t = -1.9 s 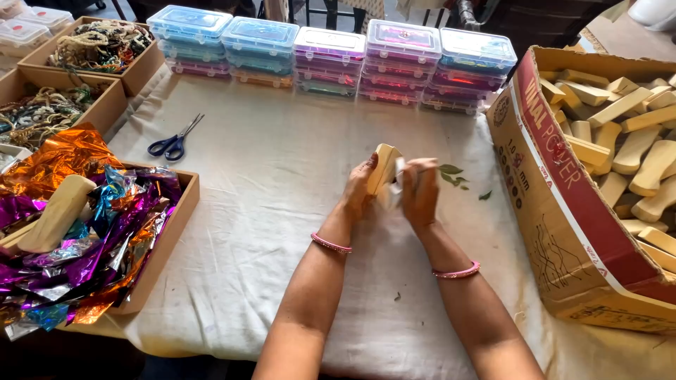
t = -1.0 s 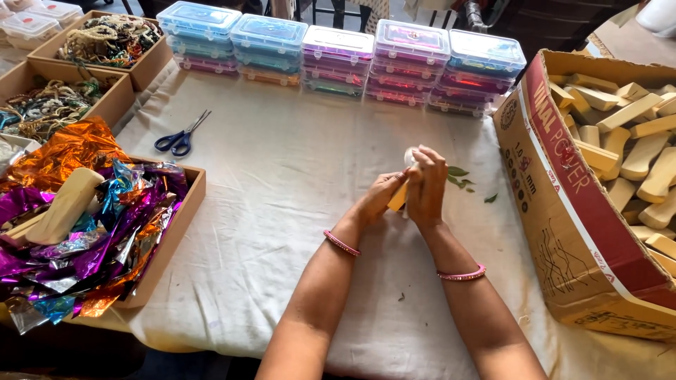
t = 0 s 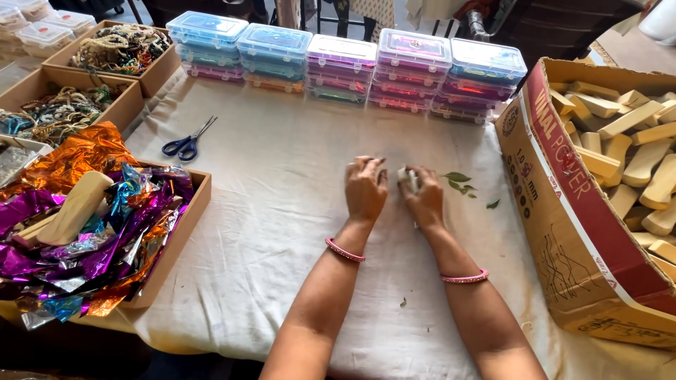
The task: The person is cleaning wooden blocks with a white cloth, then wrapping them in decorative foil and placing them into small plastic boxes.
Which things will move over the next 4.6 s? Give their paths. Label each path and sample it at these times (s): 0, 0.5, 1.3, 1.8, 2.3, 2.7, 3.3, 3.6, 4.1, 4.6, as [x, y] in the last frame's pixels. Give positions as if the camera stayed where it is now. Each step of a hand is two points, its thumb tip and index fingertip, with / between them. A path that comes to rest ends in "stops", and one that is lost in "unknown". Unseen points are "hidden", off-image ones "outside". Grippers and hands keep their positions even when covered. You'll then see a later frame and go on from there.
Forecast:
pale wooden block: [400, 199] [403, 204] [397, 200] [389, 203] [359, 159] [373, 174] [393, 194] [374, 169] [366, 170] [357, 171]
pale wooden block: hidden [361, 187] [361, 187] [361, 187] [383, 172] [400, 160] [403, 179] [384, 161] [374, 165] [365, 169]
small white cloth: [409, 180] [422, 168] [425, 167] [406, 164] [400, 190] [397, 208] [406, 179] [378, 171] hidden hidden
left hand: [386, 170]/[382, 158] [413, 184]/[419, 181] [404, 177]/[416, 168] [397, 176]/[410, 168] [366, 158]/[350, 145] [371, 163]/[376, 157] [395, 173]/[408, 157] [365, 160]/[377, 146] [398, 199]/[399, 175] [345, 155]/[358, 151]
right hand: [399, 183]/[406, 166] [415, 175]/[424, 156] [404, 179]/[420, 150] [384, 191]/[393, 157] [372, 208]/[371, 184] [400, 176]/[409, 164] [395, 181]/[411, 151] [364, 211]/[373, 167] [400, 173]/[398, 166] [368, 190]/[368, 169]

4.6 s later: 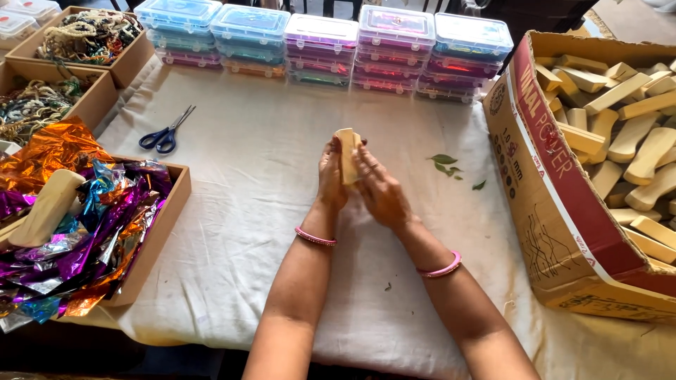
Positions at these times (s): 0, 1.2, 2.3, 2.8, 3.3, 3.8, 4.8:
pale wooden block: [348, 155] hidden [364, 140] hidden hidden hidden [372, 180]
pale wooden block: [355, 153] hidden [370, 140] hidden hidden hidden hidden
small white cloth: hidden [380, 159] [365, 159] [371, 152] [383, 153] [379, 144] [401, 166]
left hand: [334, 139]/[348, 135] [373, 151]/[389, 145] [352, 139]/[377, 141] [355, 151]/[378, 142] [372, 158]/[390, 147] [362, 150]/[375, 140] [379, 164]/[393, 148]
right hand: [358, 175]/[358, 152] [374, 171]/[374, 145] [354, 189]/[358, 163] [348, 200]/[353, 155] [350, 196]/[356, 150] [350, 203]/[353, 159] [394, 156]/[404, 132]

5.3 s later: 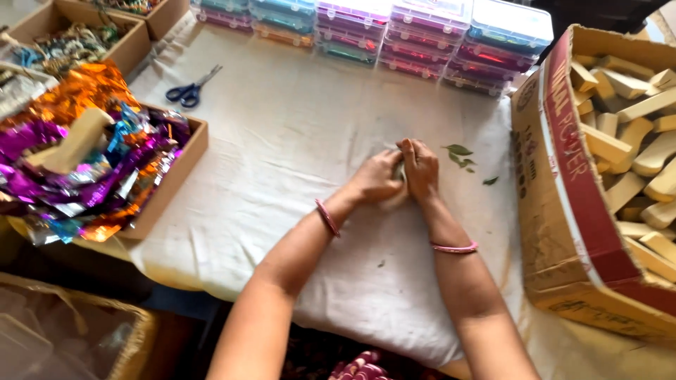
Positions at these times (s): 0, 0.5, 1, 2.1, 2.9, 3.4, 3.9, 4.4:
pale wooden block: [382, 171] [390, 181] hidden [355, 131] [366, 130] [363, 149] [385, 168] [354, 142]
pale wooden block: hidden hidden hidden hidden hidden [378, 145] [392, 167] [360, 147]
small white cloth: [398, 185] [401, 190] [358, 148] [340, 137] [378, 120] [389, 141] [413, 156] [375, 175]
left hand: [404, 173]/[406, 151] [395, 193]/[392, 165] [347, 146]/[359, 132] [338, 138]/[359, 128] [348, 128]/[369, 119] [356, 132]/[377, 130] [390, 166]/[400, 147] [348, 129]/[342, 118]
right hand: [406, 141]/[400, 143] [407, 149]/[404, 154] [329, 193]/[335, 158] [325, 199]/[331, 152] [349, 172]/[348, 146] [382, 159]/[381, 145] [429, 140]/[421, 133] [359, 166]/[372, 154]

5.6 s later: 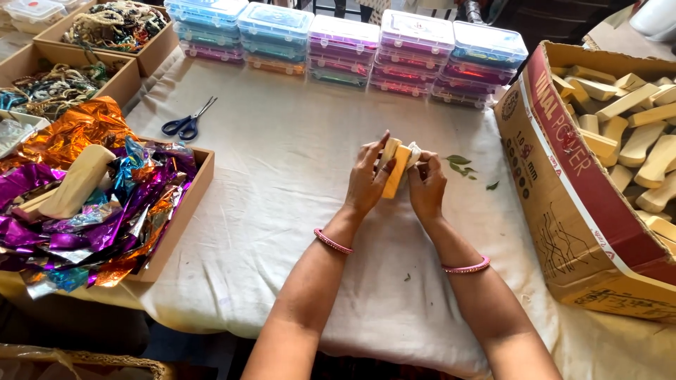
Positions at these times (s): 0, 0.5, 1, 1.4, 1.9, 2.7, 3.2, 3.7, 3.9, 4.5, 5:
pale wooden block: [387, 158] [392, 169] [380, 174] [394, 187] [371, 149] [377, 183] [376, 170] [384, 146] [397, 181] [374, 161] [355, 146]
pale wooden block: [396, 172] hidden hidden hidden [380, 150] hidden hidden [394, 145] [389, 146] [375, 147] [364, 149]
small white cloth: [413, 156] [405, 173] [393, 149] [402, 174] [380, 170] [391, 155] [393, 152] [382, 167] [416, 153] [384, 161] [367, 168]
left hand: [396, 161]/[390, 133] [397, 180]/[388, 149] [377, 154]/[393, 148] [400, 197]/[397, 170] [362, 150]/[375, 147] [374, 151]/[395, 146] [366, 150]/[376, 139] [365, 150]/[381, 135] [398, 171]/[404, 158] [366, 146]/[391, 141] [343, 146]/[353, 129]
right hand: [414, 164]/[418, 155] [402, 173]/[409, 151] [376, 184]/[382, 149] [414, 156]/[413, 147] [366, 192]/[367, 167] [377, 179]/[391, 142] [369, 196]/[378, 155] [361, 201]/[367, 161] [420, 153]/[422, 136] [357, 201]/[367, 157] [357, 197]/[350, 174]

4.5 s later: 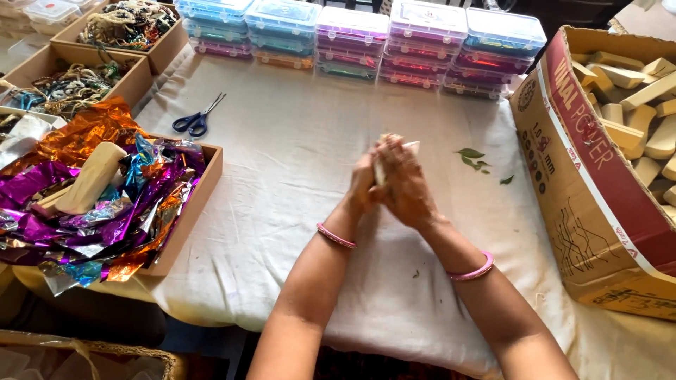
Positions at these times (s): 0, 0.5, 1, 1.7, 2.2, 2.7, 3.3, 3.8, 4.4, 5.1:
pale wooden block: [383, 157] [363, 141] [389, 147] [364, 142] [379, 166] [392, 188] [400, 183] [407, 178] [381, 157] [398, 188]
pale wooden block: [384, 143] [373, 144] [374, 149] [375, 155] [388, 173] [400, 190] hidden hidden [389, 161] [405, 187]
small white cloth: [393, 156] [375, 164] [403, 146] [386, 164] [400, 142] [408, 144] [375, 145] [411, 155] [406, 160] [414, 132]
left hand: [374, 141]/[400, 136] [351, 141]/[361, 125] [393, 157]/[383, 124] [377, 145]/[363, 131] [381, 145]/[401, 136] [400, 156]/[405, 139] [358, 145]/[376, 136] [410, 187]/[409, 159] [390, 156]/[364, 135] [403, 155]/[406, 138]
right hand: [366, 197]/[375, 153] [365, 193]/[358, 170] [401, 158]/[406, 138] [396, 164]/[397, 159] [391, 167]/[406, 134] [411, 150]/[417, 132] [370, 185]/[372, 153] [425, 159]/[422, 149] [402, 165]/[405, 151] [410, 153]/[431, 124]

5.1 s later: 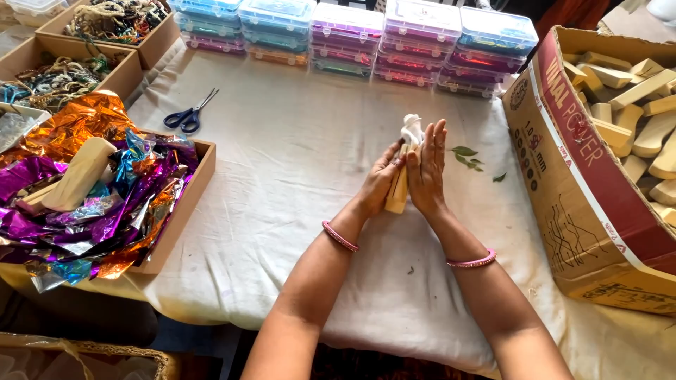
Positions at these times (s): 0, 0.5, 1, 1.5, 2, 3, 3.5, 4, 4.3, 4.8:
pale wooden block: [395, 188] [385, 185] [388, 178] [391, 171] [394, 164] [393, 173] [402, 179] [386, 186] [373, 163] [383, 172]
pale wooden block: [402, 187] hidden hidden hidden [402, 165] [401, 173] [408, 179] [391, 171] [381, 166] hidden
small white cloth: [412, 132] [396, 144] [387, 146] [382, 141] [418, 159] [407, 142] [416, 141] [398, 143] [385, 154] [397, 155]
left hand: [401, 155]/[404, 138] [383, 151]/[400, 140] [381, 148]/[396, 140] [366, 144]/[376, 128] [389, 153]/[401, 139] [403, 161]/[400, 147] [404, 161]/[411, 148] [384, 155]/[397, 144] [374, 147]/[363, 122] [392, 178]/[377, 150]
right hand: [408, 153]/[429, 124] [381, 170]/[385, 139] [380, 174]/[384, 140] [372, 174]/[372, 143] [430, 148]/[427, 131] [410, 148]/[409, 137] [424, 146]/[427, 131] [391, 162]/[398, 133] [395, 158]/[384, 154] [404, 166]/[402, 158]

